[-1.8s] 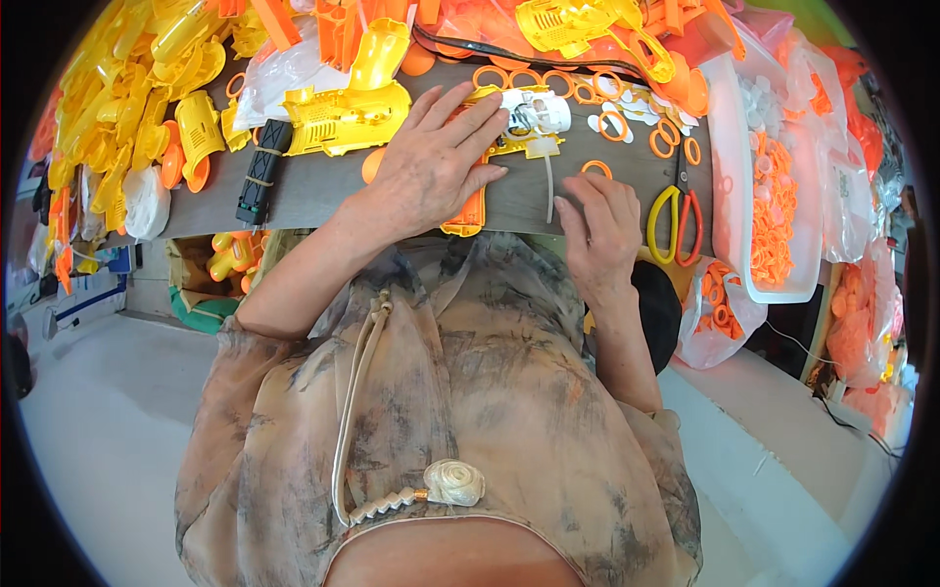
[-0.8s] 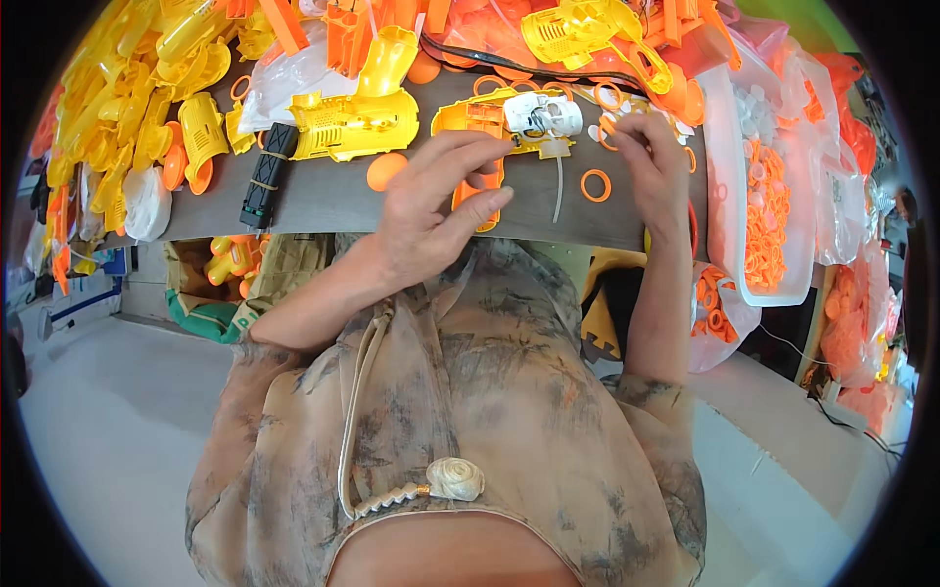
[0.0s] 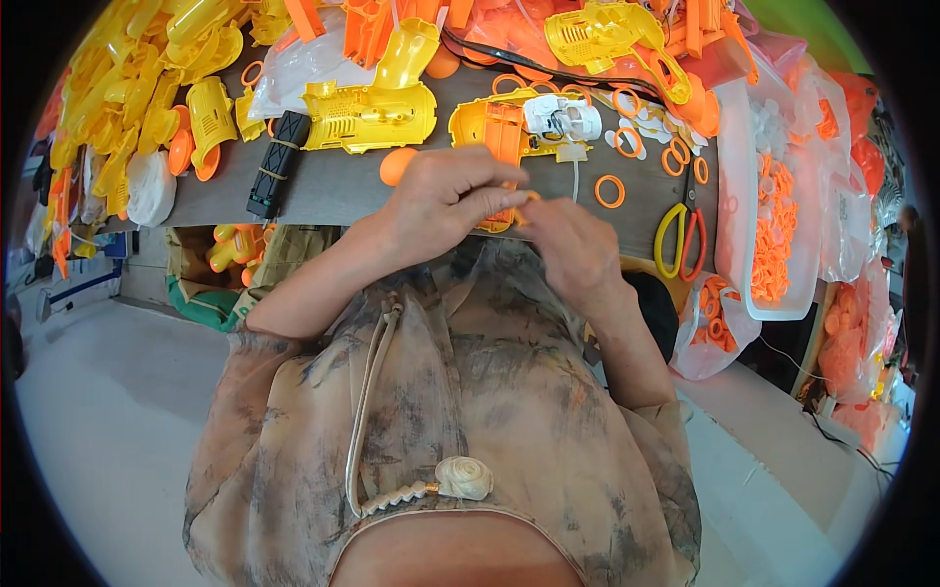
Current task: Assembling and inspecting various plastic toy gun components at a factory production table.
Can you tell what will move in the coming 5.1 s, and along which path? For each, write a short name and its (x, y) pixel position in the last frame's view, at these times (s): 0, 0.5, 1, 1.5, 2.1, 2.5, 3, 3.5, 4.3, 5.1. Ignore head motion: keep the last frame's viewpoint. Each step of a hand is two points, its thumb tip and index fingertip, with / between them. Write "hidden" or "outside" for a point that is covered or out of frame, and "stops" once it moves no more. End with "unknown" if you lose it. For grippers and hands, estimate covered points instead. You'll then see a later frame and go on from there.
yellow toy gun body with orange grip and white motor: (514, 126) (521, 123) (522, 129) (520, 125) (520, 125) (520, 125) (527, 127) (525, 130) (489, 190) (484, 187)
orange ring trigger: (526, 203) (533, 162) (533, 164) (532, 167) (532, 167) (532, 167) (532, 167) (532, 167) (526, 170) (521, 172)
yellow vented gun cover shell: (604, 34) (604, 34) (604, 34) (604, 34) (604, 34) (604, 34) (608, 37) (643, 78) (547, 129) (541, 129)
black electric screwdriver: (278, 164) (278, 164) (278, 164) (278, 164) (279, 143) (270, 151) stops
left hand: (510, 205)/(513, 183) (500, 194)/(522, 138) (511, 188)/(525, 152) (325, 145)/(289, 103) (283, 165)/(259, 132) (372, 149)/(361, 95) (514, 216)/(524, 117) (532, 163)/(518, 47) (521, 165)/(531, 93) (514, 162)/(532, 93)
right hand: (527, 233)/(525, 212) (535, 182)/(544, 173) (530, 187)/(541, 177) (539, 202)/(542, 173) (490, 236)/(504, 176) (495, 236)/(511, 182) (668, 91)/(676, 77) (620, 180)/(603, 177) (590, 225)/(586, 217) (578, 222)/(574, 213)

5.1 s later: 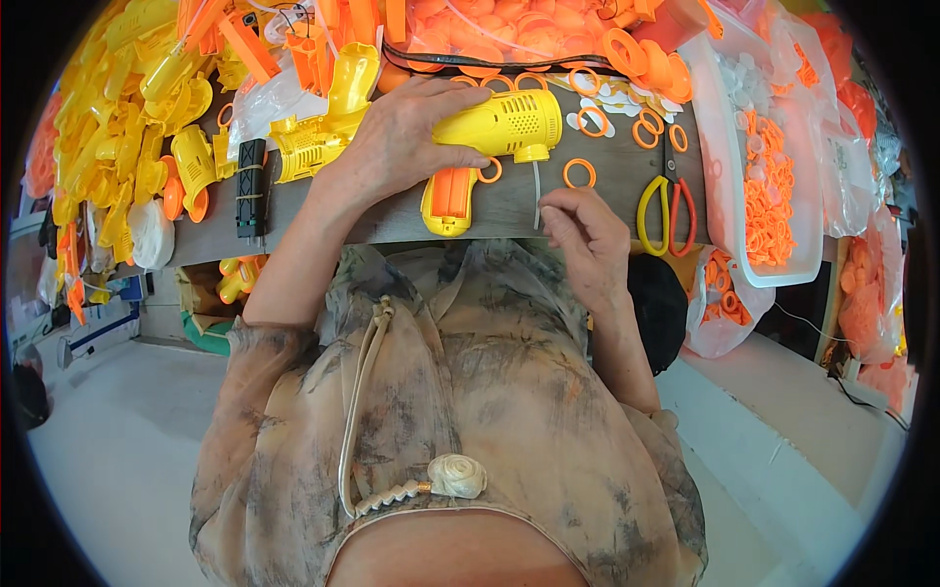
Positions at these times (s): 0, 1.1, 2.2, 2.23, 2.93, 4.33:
yellow toy gun body with orange grip and white motor: (451, 191) (454, 194) (472, 200) (470, 204) (463, 159) (458, 161)
yellow vented gun cover shell: (496, 125) (498, 134) (476, 249) (474, 253) (465, 205) (451, 204)
left hand: (478, 161)/(484, 91) (480, 175)/(493, 100) (445, 256)/(445, 169) (443, 256)/(441, 171) (422, 235)/(388, 176) (325, 102)/(402, 106)
right hand: (552, 211)/(547, 202) (538, 152)/(552, 129) (516, 293)/(569, 116) (514, 302)/(572, 109) (491, 253)/(545, 137) (473, 250)/(560, 135)

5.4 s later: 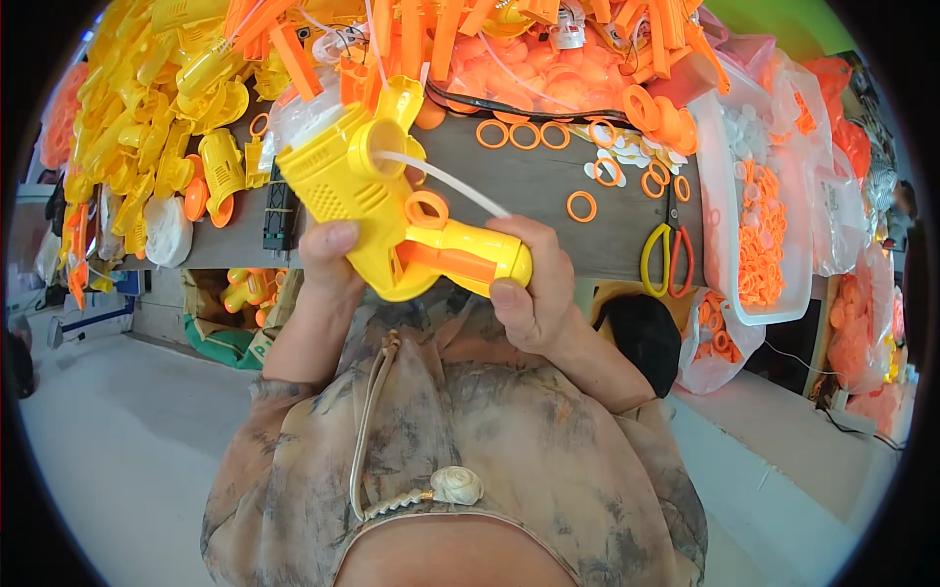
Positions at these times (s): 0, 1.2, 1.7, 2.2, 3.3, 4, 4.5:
yellow toy gun body with orange grip and white motor: (385, 227) (372, 164) (361, 170) (381, 187) (383, 222) (387, 226) (398, 236)
orange ring trigger: (426, 210) (407, 137) (399, 140) (420, 159) (433, 205) (443, 213) (449, 230)
yellow vented gun cover shell: (352, 198) (350, 140) (334, 144) (355, 160) (364, 199) (378, 206) (389, 211)
orange dome cap: hidden (514, 134) (525, 155) (512, 191) (516, 248) (518, 246) hidden
orange collar ring: (554, 135) (554, 135) (554, 135) (554, 135) (554, 135) (554, 135) (530, 151)
left hand: (345, 233)/(379, 141) (366, 150)/(358, 116) (347, 158)/(343, 119) (359, 173)/(376, 129) (372, 218)/(390, 152) (356, 220)/(393, 150) (396, 225)/(406, 165)
right hand: (497, 283)/(495, 217) (535, 151)/(540, 138) (541, 161)/(533, 156) (504, 206)/(487, 177) (508, 274)/(502, 236) (522, 258)/(499, 227) (532, 165)/(536, 153)

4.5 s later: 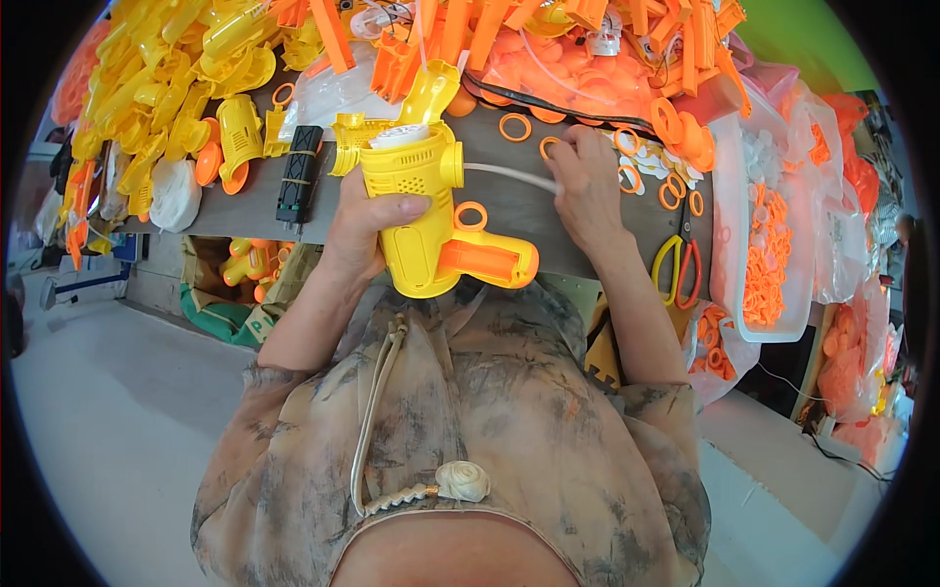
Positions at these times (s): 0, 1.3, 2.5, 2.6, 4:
yellow toy gun body with orange grip and white motor: (419, 217) (450, 234) (469, 278) (471, 278) (501, 252)
orange ring trigger: (470, 216) (493, 240) hidden hidden (535, 274)
yellow vented gun cover shell: (411, 191) (444, 217) (459, 298) (461, 297) (496, 237)
orange collar ring: (552, 148) (530, 216) (529, 277) (532, 279) hidden
left hand: (419, 205)/(431, 147) (471, 239)/(469, 174) (486, 325)/(491, 226) (483, 327)/(492, 228) (536, 275)/(549, 198)
right hand: (552, 162)/(557, 150) (528, 244)/(526, 150) (506, 302)/(530, 276) (506, 305)/(526, 275) (539, 226)/(523, 162)

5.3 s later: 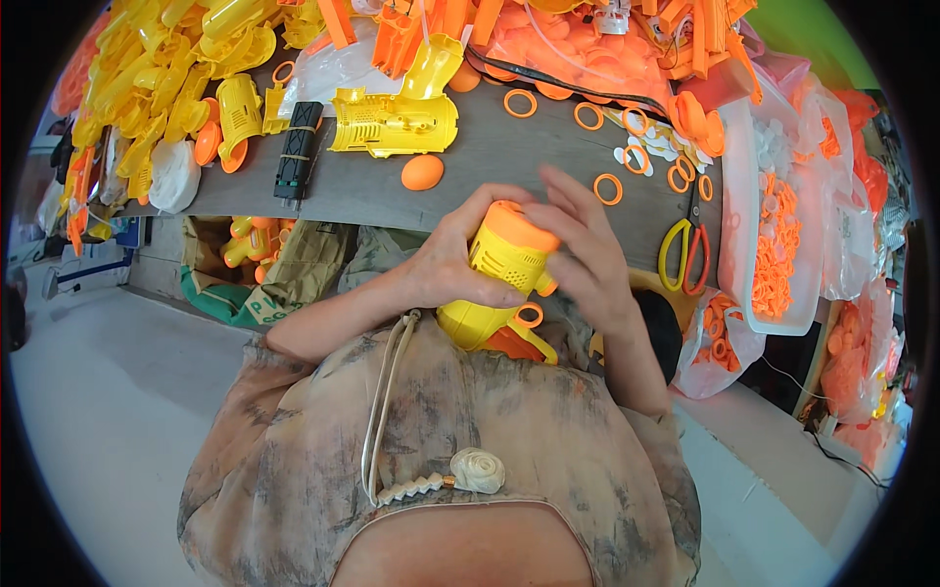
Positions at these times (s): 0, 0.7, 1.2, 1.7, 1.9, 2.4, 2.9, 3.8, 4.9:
yellow toy gun body with orange grip and white motor: (496, 286) (516, 263) (509, 213) (505, 217) (529, 206) (515, 226) (517, 225) (516, 225) (507, 227)
orange ring trigger: (529, 314) (549, 293) (512, 253) (500, 257) (529, 247) (518, 264) (519, 263) (516, 262) (509, 263)
yellow vented gun cover shell: (499, 269) (523, 249) (518, 205) (515, 207) (539, 194) (524, 220) (525, 219) (524, 219) (512, 222)
orange collar ring: (546, 283) (581, 263) (564, 246) (552, 259) (578, 248) (563, 260) (562, 260) (561, 259) (553, 260)
orange muzzle cap: (521, 226) (556, 207) (600, 186) (600, 196) (630, 192) (599, 203) (599, 203) (597, 203) (589, 208)
open yellow gun shell half: (397, 120) (397, 120) (397, 120) (397, 120) (397, 120) (397, 120) (397, 120) (416, 122) (424, 129)
white plastic bag: (338, 70) (338, 70) (338, 70) (338, 70) (338, 70) (338, 70) (356, 69) (337, 54) (386, 88)
left hand: (517, 302)/(530, 201) (553, 289)/(556, 161) (486, 215)/(475, 163) (476, 203)/(477, 170) (416, 136)/(422, 114) (300, 63)/(302, 55) (339, 46)/(334, 44) (354, 90)/(352, 78) (391, 41)/(398, 31)
right hand: (548, 271)/(524, 216) (569, 246)/(567, 185) (610, 183)/(587, 159) (611, 197)/(583, 176) (642, 192)/(606, 166) (606, 204)/(581, 184) (607, 204)/(582, 182) (601, 204)/(579, 183) (592, 212)/(574, 184)

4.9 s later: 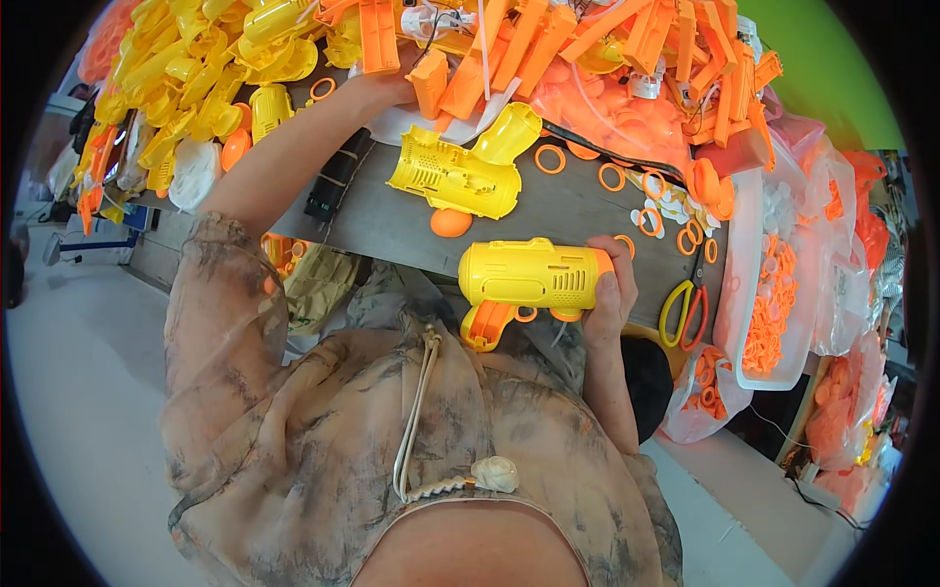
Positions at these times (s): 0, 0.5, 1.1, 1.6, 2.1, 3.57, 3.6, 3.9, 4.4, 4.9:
yellow toy gun body with orange grip and white motor: (526, 279) (523, 280) (518, 280) (518, 284) (520, 282) (538, 292) (535, 292) (535, 286) (560, 279) (581, 268)
orange ring trigger: (524, 313) (524, 312) (521, 312) (521, 316) (522, 314) (552, 326) (549, 325) (548, 322) (556, 317) (575, 306)
yellow vented gun cover shell: (532, 274) (529, 276) (526, 275) (525, 279) (527, 278) (543, 288) (540, 288) (539, 282) (568, 275) (588, 261)
orange collar ring: (566, 314) (563, 316) (560, 314) (561, 317) (563, 315) (592, 320) (589, 318) (591, 315) (600, 314) (618, 312)
orange muzzle cap: (604, 269) (600, 270) (596, 267) (596, 268) (597, 268) (611, 256) (608, 254) (610, 248) (632, 252) (669, 261)
small orange sight piece: hidden hidden hidden hidden hidden (513, 253) (516, 250) (539, 232) (561, 235) (603, 222)
open yellow gun shell half: (458, 175) (459, 179) (467, 199) (485, 214) (503, 196) stops
white plastic bag: (419, 120) (422, 123) (412, 93) (404, 94) (400, 90) (418, 122) stops
orange battery holder with wired white motor: (429, 82) (453, 92) (449, 121) (423, 137) (412, 139) (371, 189) stops
left hand: (428, 73)/(436, 63) (470, 57)/(474, 63) (481, 142)/(493, 107) (487, 140)/(506, 100) (468, 130)/(490, 105) (505, 265)/(519, 256) (507, 263)/(520, 254) (528, 239)/(530, 226) (544, 306)/(553, 228) (557, 306)/(573, 189)
right hand: (606, 274)/(592, 243) (600, 280)/(589, 247) (597, 278)/(586, 245) (593, 279)/(588, 244) (598, 277)/(585, 245) (617, 265)/(600, 229) (615, 265)/(599, 229) (614, 258)/(598, 222) (642, 256)/(618, 225) (679, 265)/(655, 232)

